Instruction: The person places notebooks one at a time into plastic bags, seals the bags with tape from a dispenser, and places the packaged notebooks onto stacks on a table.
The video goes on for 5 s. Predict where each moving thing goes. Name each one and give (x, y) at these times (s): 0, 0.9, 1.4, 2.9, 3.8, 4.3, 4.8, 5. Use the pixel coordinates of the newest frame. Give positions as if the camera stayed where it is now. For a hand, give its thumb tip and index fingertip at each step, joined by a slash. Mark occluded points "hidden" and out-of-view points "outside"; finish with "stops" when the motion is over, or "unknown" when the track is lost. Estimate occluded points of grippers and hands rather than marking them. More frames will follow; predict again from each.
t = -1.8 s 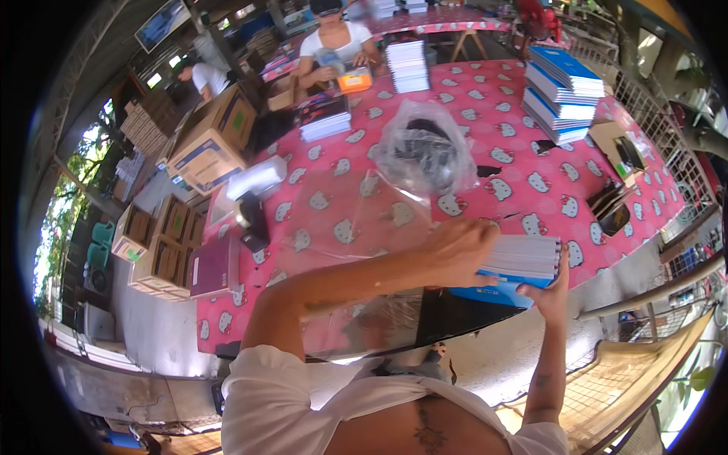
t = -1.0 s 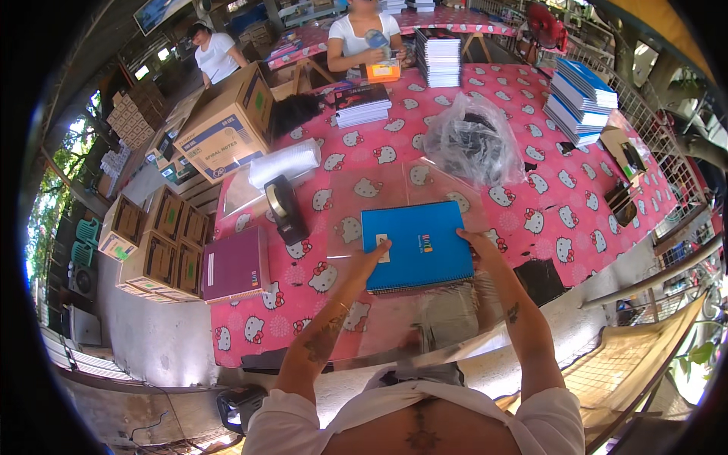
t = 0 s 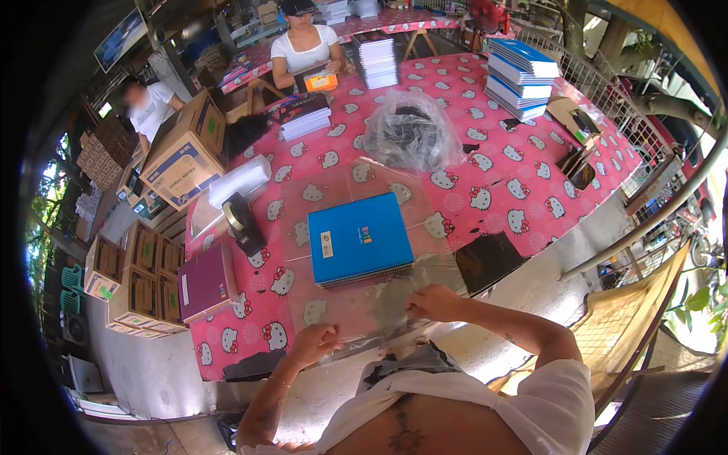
clear plastic wrapping sheet: (370, 259) (364, 245) (367, 233) (354, 244) (359, 244) (359, 240) (362, 258) (361, 262)
left hand: (335, 339)/(335, 339) (338, 178)/(336, 179) (350, 174)/(343, 172) (239, 238)/(239, 241) (362, 249)/(347, 260) (360, 263)/(354, 270) (348, 306)/(330, 285) (371, 332)/(349, 299)
right hand: (415, 316)/(411, 310) (348, 294)/(344, 269) (353, 295)/(347, 268) (383, 279)/(374, 243) (380, 282)/(375, 253) (367, 205)/(370, 203) (418, 292)/(414, 261) (412, 316)/(402, 284)

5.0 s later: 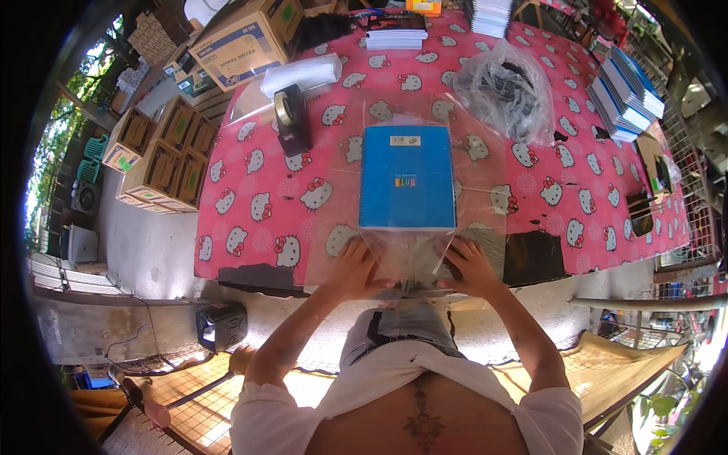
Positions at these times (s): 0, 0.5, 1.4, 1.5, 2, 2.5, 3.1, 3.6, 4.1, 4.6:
clear plastic wrapping sheet: (407, 202) (409, 201) (406, 194) (406, 191) (405, 183) (406, 172) (406, 171) (407, 172) (401, 170) (414, 150)
left hand: (392, 283)/(382, 239) (359, 232)/(354, 224) (393, 253)/(396, 234) (395, 253)/(395, 232) (410, 233)/(414, 225) (406, 199)/(399, 179) (287, 128)/(287, 132) (383, 190)/(380, 189) (385, 151)/(366, 131) (365, 170)/(351, 131)
right hand: (440, 282)/(443, 244) (465, 234)/(464, 227) (435, 253)/(430, 233) (430, 254)/(429, 231) (432, 251)/(446, 235) (425, 217)/(454, 184) (423, 217)/(459, 180) (422, 218)/(460, 180) (423, 193)/(464, 165) (453, 193)/(461, 153)

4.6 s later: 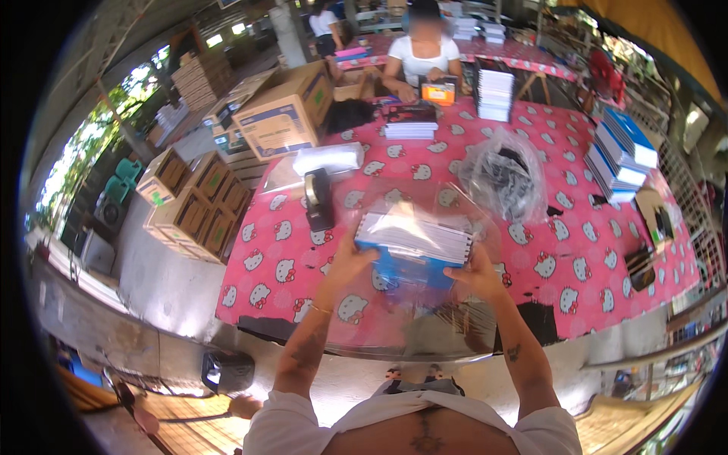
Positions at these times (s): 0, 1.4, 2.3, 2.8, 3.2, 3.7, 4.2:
stack of spiral notebooks with blue and purple covers: (414, 250) (327, 251) (361, 259) (379, 261) (386, 256) (382, 263) (389, 266)
clear plastic wrapping sheet: (414, 237) (330, 234) (363, 241) (384, 239) (388, 233) (379, 254) (385, 253)
left hand: (374, 251)/(365, 218) (317, 207)/(317, 211) (341, 200)/(348, 195) (384, 222)/(387, 214) (361, 187)/(348, 172) (350, 251)/(359, 212) (368, 252)/(371, 224)
right hand: (444, 272)/(454, 238) (324, 246)/(329, 208) (384, 282)/(385, 260) (423, 285)/(402, 247) (411, 224)/(416, 188) (414, 274)/(387, 206) (410, 249)/(407, 229)

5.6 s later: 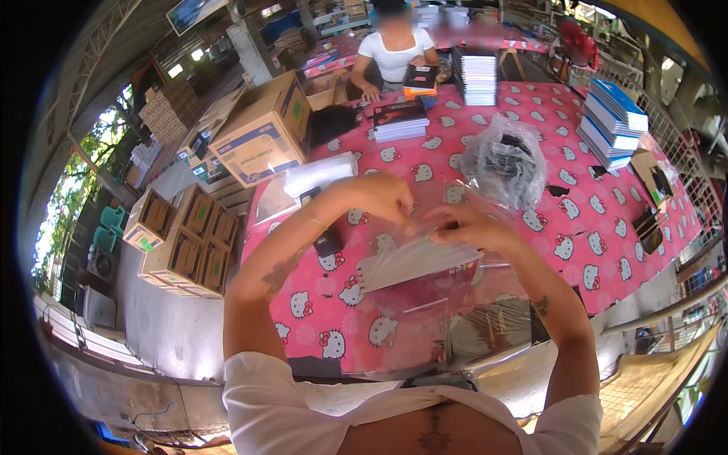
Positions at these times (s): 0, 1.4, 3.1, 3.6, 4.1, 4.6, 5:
stack of spiral notebooks with blue and purple covers: (421, 273) (261, 269) stops
stack of blue spiral notebooks: (619, 105) (619, 105) (603, 131) (510, 282) (466, 315) (482, 316) (470, 297)
clear plastic wrapping sheet: (421, 262) (261, 269) stops
left hand: (404, 226)/(400, 219) (250, 284)/(250, 287) (576, 141)/(559, 132) (463, 303)/(452, 273) (429, 322)/(414, 291) (493, 325)/(480, 268) (440, 296)/(414, 271)
right hand: (434, 237)/(427, 219) (591, 206)/(587, 203) (623, 187)/(623, 168) (538, 269)/(547, 203) (491, 316)/(511, 261) (490, 318)/(503, 269) (521, 287)/(507, 254)

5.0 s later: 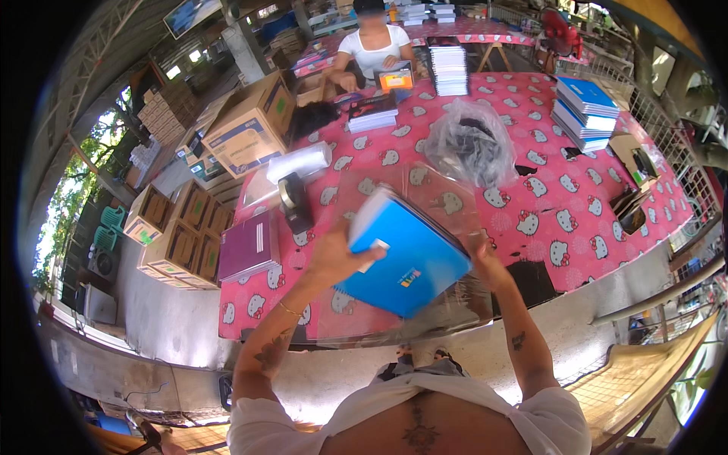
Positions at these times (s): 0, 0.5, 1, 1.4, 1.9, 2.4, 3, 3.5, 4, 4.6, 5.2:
stack of blue spiral notebooks: (404, 255) (404, 235) (393, 235) (393, 235) (393, 235) (399, 230) (399, 230) (394, 231) (395, 235) (387, 237) (386, 233)
clear plastic wrapping sheet: (404, 250) (404, 250) (404, 250) (399, 258) (398, 250) (403, 230) (411, 235) (404, 225) (397, 240) (386, 242) (389, 237)
left hand: (381, 257)/(361, 236) (376, 230)/(367, 241) (358, 262)/(352, 264) (353, 329)/(351, 326) (330, 305)/(330, 301) (374, 183)/(372, 185) (395, 181)/(396, 177) (391, 174)/(390, 174) (395, 241)/(400, 232) (389, 248)/(394, 236) (284, 220)/(282, 223)
right hand: (465, 253)/(458, 225) (441, 230)/(441, 229) (457, 268)/(462, 259) (445, 322)/(443, 317) (448, 314)/(448, 303) (380, 284)/(384, 256) (379, 282)/(382, 256) (379, 281)/(380, 255) (382, 276)/(386, 252) (456, 224)/(463, 203) (415, 275)/(412, 244)

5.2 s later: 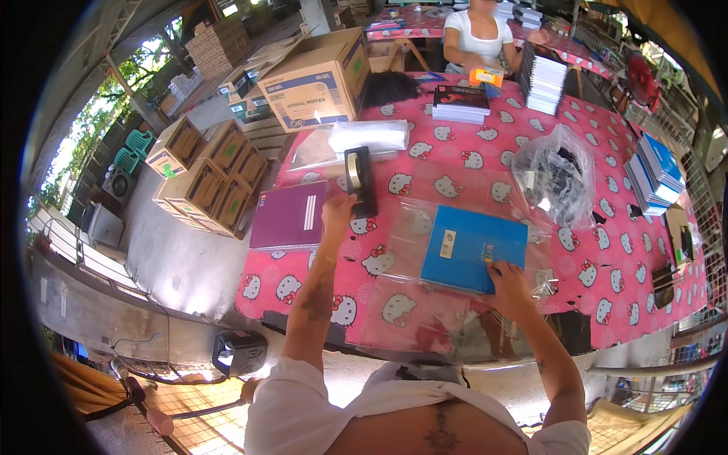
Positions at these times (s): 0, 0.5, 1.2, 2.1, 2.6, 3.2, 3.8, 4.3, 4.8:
clear plastic wrapping sheet: (469, 250) (481, 252) (475, 253) (469, 275) (468, 277) (470, 274) (468, 266) (473, 269) (472, 270)
left hand: (355, 194)/(351, 197) (369, 212)/(365, 214) (469, 277)/(453, 278) (425, 334)/(415, 299) (414, 332)/(405, 316) (416, 345)/(415, 315) (433, 326)/(436, 313) (429, 288)/(423, 278) (429, 294)/(419, 280)
right hand: (485, 300)/(493, 267) (487, 301)/(498, 269) (489, 243)/(491, 230) (488, 357)/(506, 317) (493, 346)/(509, 324) (479, 347)/(493, 318) (470, 332)/(478, 316) (499, 305)/(509, 291) (497, 311)/(513, 297)

